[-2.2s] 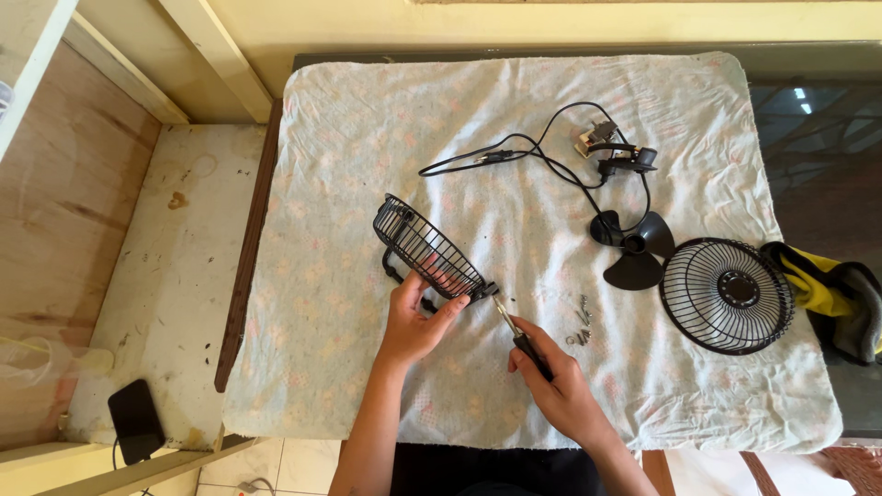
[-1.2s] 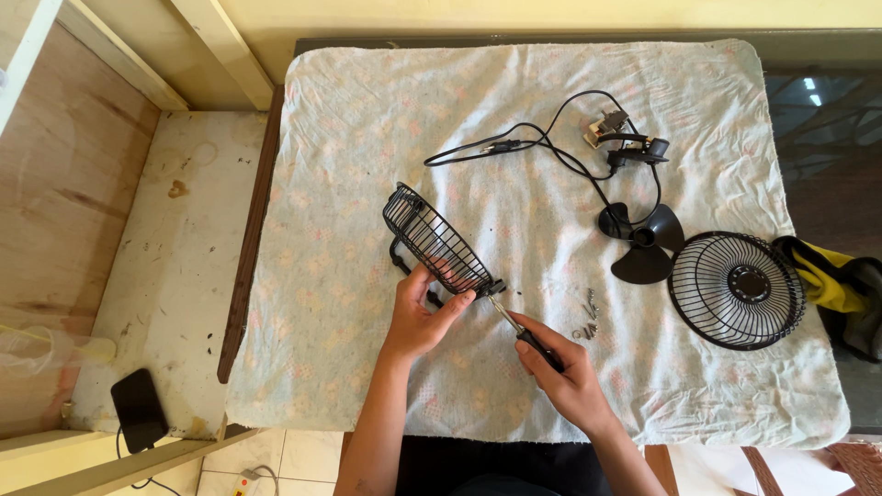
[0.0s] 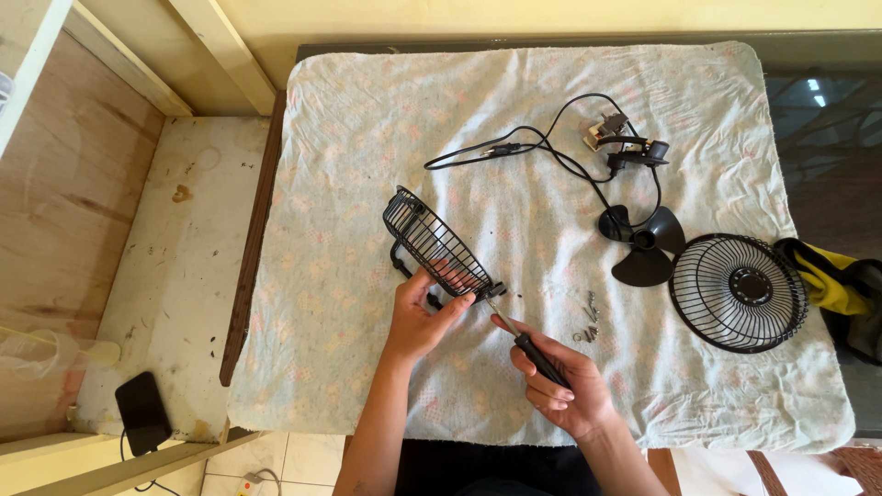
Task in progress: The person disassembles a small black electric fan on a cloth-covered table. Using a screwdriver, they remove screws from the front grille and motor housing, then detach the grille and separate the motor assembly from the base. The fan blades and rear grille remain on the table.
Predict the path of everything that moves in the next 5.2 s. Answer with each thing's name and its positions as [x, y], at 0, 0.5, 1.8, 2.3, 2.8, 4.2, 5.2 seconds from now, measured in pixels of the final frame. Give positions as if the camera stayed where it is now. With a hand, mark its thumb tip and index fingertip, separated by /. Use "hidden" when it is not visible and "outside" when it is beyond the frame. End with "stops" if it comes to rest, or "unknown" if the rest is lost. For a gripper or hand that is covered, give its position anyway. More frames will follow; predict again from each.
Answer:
left hand: [470, 299]/[464, 284] [469, 298]/[466, 288] [449, 282]/[456, 277] stops
right hand: [542, 335]/[503, 320] [537, 336]/[503, 320] [514, 341]/[508, 303] [565, 341]/[510, 305] [542, 325]/[505, 323] [533, 335]/[512, 320] [523, 338]/[513, 312]

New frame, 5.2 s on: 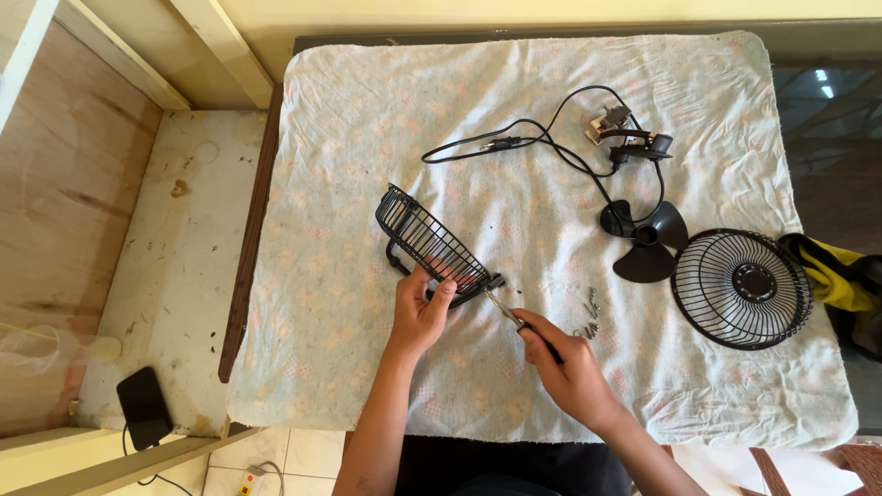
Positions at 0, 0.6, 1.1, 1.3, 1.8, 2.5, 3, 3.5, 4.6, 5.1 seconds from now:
right hand: [524, 337]/[515, 310] [525, 337]/[508, 310] [542, 323]/[493, 315] [539, 327]/[501, 315] [519, 344]/[511, 301] [548, 327]/[518, 307] [552, 312]/[493, 323] [523, 341]/[519, 312] [544, 315]/[500, 325] [523, 339]/[520, 314]

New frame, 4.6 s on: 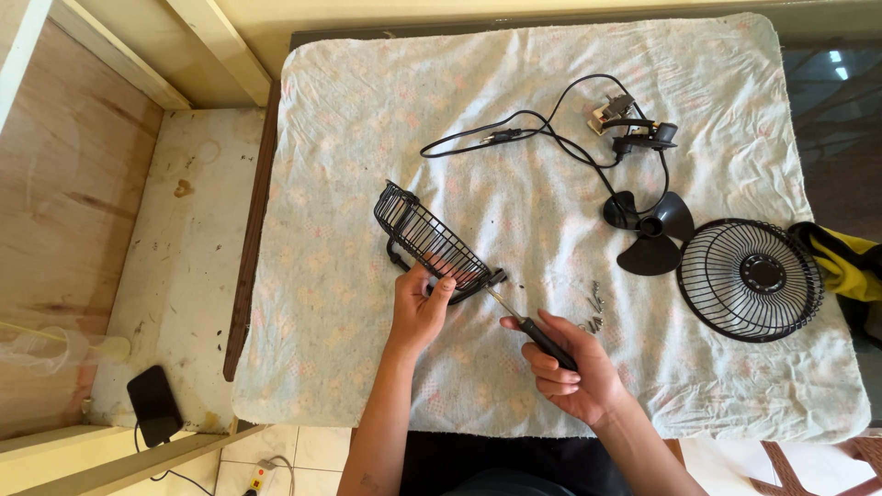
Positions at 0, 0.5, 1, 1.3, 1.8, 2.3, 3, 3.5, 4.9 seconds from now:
right hand: [547, 312]/[503, 322] [526, 336]/[523, 311] [522, 336]/[523, 302] [566, 324]/[528, 304] [553, 315]/[505, 327] [530, 343]/[527, 308] [565, 314]/[523, 306] [551, 310]/[503, 317] [573, 313]/[522, 301]

